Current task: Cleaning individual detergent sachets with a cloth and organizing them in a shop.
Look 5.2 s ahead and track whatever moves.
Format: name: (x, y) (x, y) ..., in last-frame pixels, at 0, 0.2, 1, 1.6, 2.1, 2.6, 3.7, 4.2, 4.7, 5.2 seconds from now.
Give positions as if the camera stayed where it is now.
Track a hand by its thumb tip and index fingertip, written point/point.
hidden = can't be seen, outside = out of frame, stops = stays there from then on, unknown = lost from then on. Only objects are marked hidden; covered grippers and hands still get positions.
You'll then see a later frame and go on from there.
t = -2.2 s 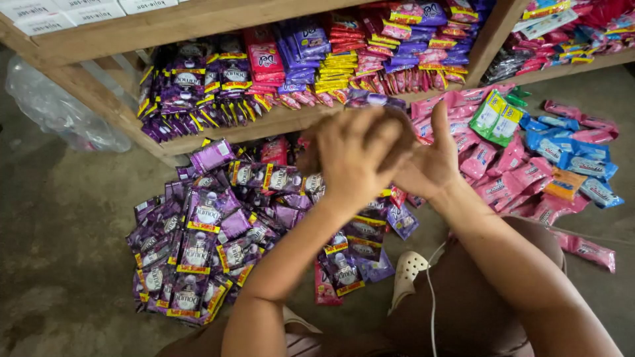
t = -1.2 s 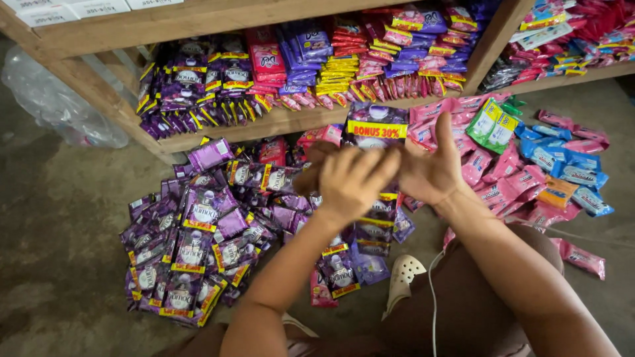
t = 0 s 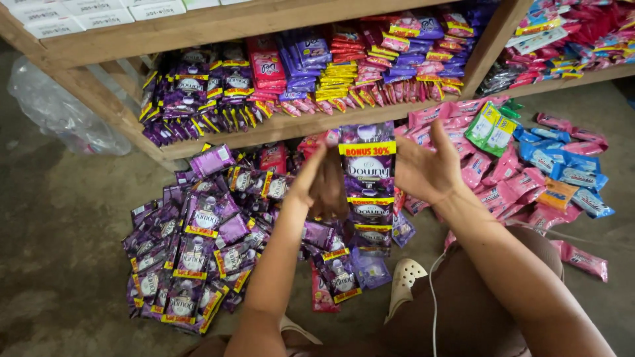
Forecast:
brown cleaning cloth: (329, 188) (330, 206) (306, 213) (247, 116) (311, 128) (331, 159) (335, 146) (334, 130) (341, 163) (333, 199)
strip of purple Downy sachets: (369, 183) (373, 184) (379, 191) (346, 188) (373, 174) (380, 172) (376, 186) (373, 185) (379, 164) (373, 194)
left hand: (345, 130)/(340, 139) (344, 204)/(350, 179) (349, 232)/(353, 179) (313, 100)/(322, 90) (318, 115)/(293, 98) (401, 187)/(407, 165) (392, 163)/(394, 152) (368, 134)/(367, 124) (395, 202)/(388, 177) (360, 165)/(355, 161)
right hand: (444, 115)/(365, 128) (432, 131)/(386, 129) (448, 139)/(391, 131) (405, 161)/(351, 173) (465, 104)/(368, 109) (471, 101)/(371, 112) (462, 111)/(370, 119) (448, 115)/(358, 126) (467, 108)/(380, 111) (444, 129)/(373, 140)

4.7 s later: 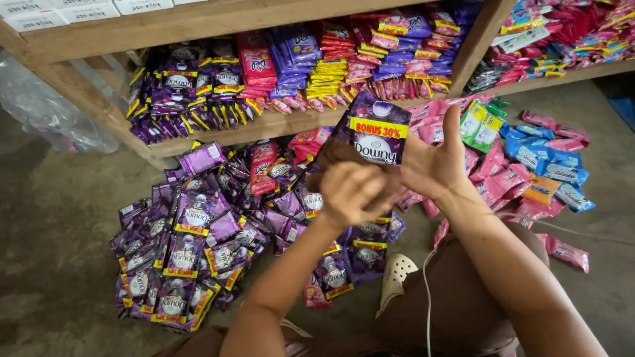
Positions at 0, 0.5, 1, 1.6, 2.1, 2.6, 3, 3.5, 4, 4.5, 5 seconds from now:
brown cleaning cloth: (337, 164) (331, 200) (308, 165) (317, 160) (333, 157) (327, 163) (334, 125) (321, 151) (336, 169) (341, 155) (341, 140)
strip of purple Downy sachets: (375, 164) (370, 194) (349, 172) (374, 177) (377, 179) (369, 177) (364, 187) (371, 185) (374, 160) (363, 191) (374, 190)
left hand: (392, 201)/(385, 177) (357, 165)/(352, 161) (313, 142)/(320, 134) (329, 135)/(324, 122) (397, 174)/(396, 159) (400, 169)/(389, 148) (353, 119)/(336, 107) (387, 163)/(387, 135) (404, 187)/(401, 167) (374, 152)/(361, 138) (362, 132)/(343, 121)
right hand: (460, 107)/(375, 111) (438, 128)/(368, 140) (406, 135)/(342, 154) (462, 106)/(367, 107) (457, 111)/(364, 115) (439, 121)/(371, 129) (438, 123)/(352, 127) (455, 109)/(371, 131) (460, 105)/(374, 112) (430, 124)/(358, 132) (440, 119)/(362, 129)

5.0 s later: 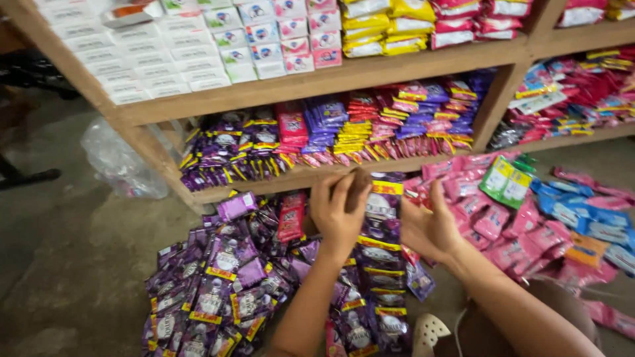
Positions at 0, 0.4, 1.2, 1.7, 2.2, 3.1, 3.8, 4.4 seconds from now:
brown cleaning cloth: (352, 190) (361, 201) (355, 221) (340, 245) (314, 193) (355, 187) (370, 197) (358, 182)
strip of purple Downy sachets: (383, 238) (376, 240) (388, 216) (381, 230) (355, 225) (381, 234) (377, 240) (376, 239)
left hand: (370, 184)/(355, 175) (380, 202)/(372, 188) (378, 215)/(371, 204) (358, 235)/(363, 213) (324, 177)/(333, 165) (417, 217)/(407, 191) (397, 215)/(390, 189) (379, 186)/(371, 166)
right hand: (439, 176)/(372, 183) (435, 179)/(370, 185) (466, 166)/(384, 157) (449, 177)/(371, 171) (426, 196)/(362, 216) (447, 171)/(383, 174) (446, 181)/(373, 178) (435, 179)/(367, 181)

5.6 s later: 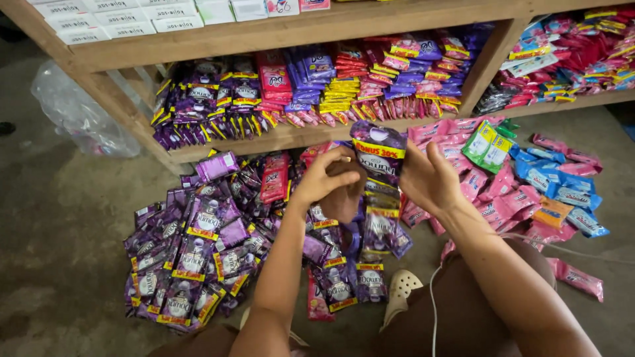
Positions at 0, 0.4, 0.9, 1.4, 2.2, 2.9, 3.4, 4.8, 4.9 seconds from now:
brown cleaning cloth: (342, 190) (339, 200) (329, 234) (338, 181) (351, 157) (349, 162) (339, 147) (280, 139) (271, 141)
strip of purple Downy sachets: (380, 178) (376, 190) (386, 192) (371, 194) (378, 181) (366, 194) (369, 185) (349, 177) (356, 180)
left hand: (359, 180)/(358, 160) (363, 172)/(366, 171) (370, 212)/(350, 209) (400, 179)/(397, 164) (369, 144)/(356, 138) (377, 151)/(366, 143) (364, 134)/(349, 125) (320, 104)/(324, 96) (329, 114)/(335, 105)
right hand: (432, 141)/(384, 122) (404, 136)/(366, 161) (460, 113)/(384, 111) (441, 124)/(369, 131) (446, 134)/(373, 126) (435, 139)/(366, 132) (446, 132)/(366, 124) (424, 147)/(351, 150) (434, 133)/(353, 133)

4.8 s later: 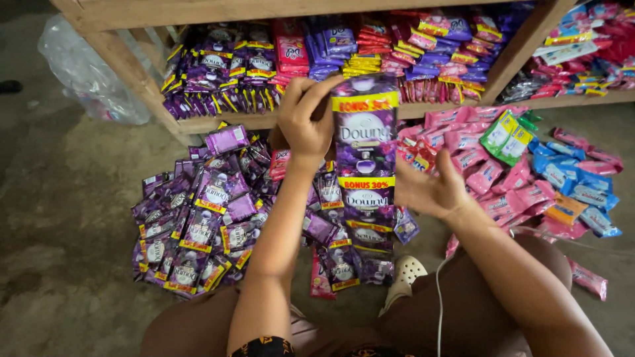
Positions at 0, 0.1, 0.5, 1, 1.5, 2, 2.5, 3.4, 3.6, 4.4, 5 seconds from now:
brown cleaning cloth: (293, 124) (282, 126) (311, 127) (357, 159) (369, 167) (348, 162) (347, 132) (361, 196) (350, 190) (358, 161) (356, 176)
strip of purple Downy sachets: (366, 169) (374, 173) (392, 181) (400, 165) (388, 183) (387, 189) (391, 181) (421, 176) (421, 177) (386, 193) (386, 188)
left hand: (337, 88)/(343, 79) (347, 99)/(354, 89) (300, 97)/(294, 93) (422, 191)/(423, 177) (419, 165)/(413, 153) (382, 142)/(373, 128) (358, 121)/(351, 116) (403, 196)/(391, 176) (386, 194)/(379, 166) (390, 141)/(381, 137) (404, 158)/(394, 152)
right hand: (453, 141)/(371, 140) (468, 127)/(378, 122) (490, 122)/(396, 104) (495, 125)/(410, 105) (463, 140)/(398, 149) (467, 144)/(392, 116) (492, 135)/(400, 102) (452, 123)/(420, 106) (458, 117)/(423, 101) (411, 133)/(380, 126) (418, 131)/(379, 126)

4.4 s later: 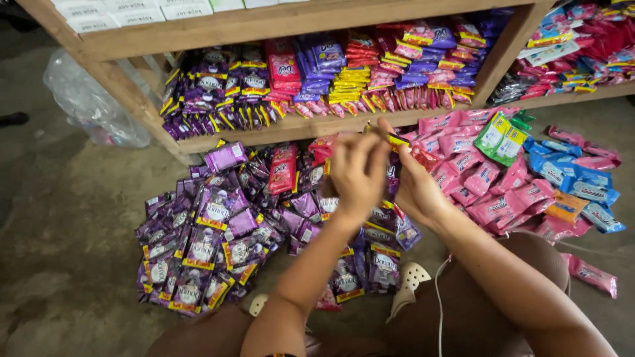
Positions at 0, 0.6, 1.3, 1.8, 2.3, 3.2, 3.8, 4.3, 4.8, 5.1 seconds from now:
brown cleaning cloth: (357, 164) (357, 178) (355, 180) (364, 174) (326, 184) (372, 208) (349, 192) (407, 199) (384, 150) (418, 197)
strip of purple Downy sachets: (387, 193) (387, 188) (385, 190) (396, 165) (411, 177) (399, 191) (373, 162) (415, 133) (403, 144) (455, 124)
left hand: (387, 143)/(378, 140) (403, 159)/(392, 153) (406, 160)/(395, 153) (426, 181)/(420, 171) (361, 158)/(355, 154) (406, 213)/(401, 151) (370, 136)/(349, 108) (424, 197)/(412, 158) (398, 138)/(382, 117) (429, 197)/(423, 178)
right hand: (407, 134)/(379, 130) (413, 133)/(377, 130) (405, 136)/(381, 117) (431, 121)/(388, 135) (473, 105)/(432, 87) (407, 147)/(393, 124) (389, 150)/(429, 100) (434, 136)/(387, 134) (423, 148)/(377, 152) (514, 106)/(451, 81)

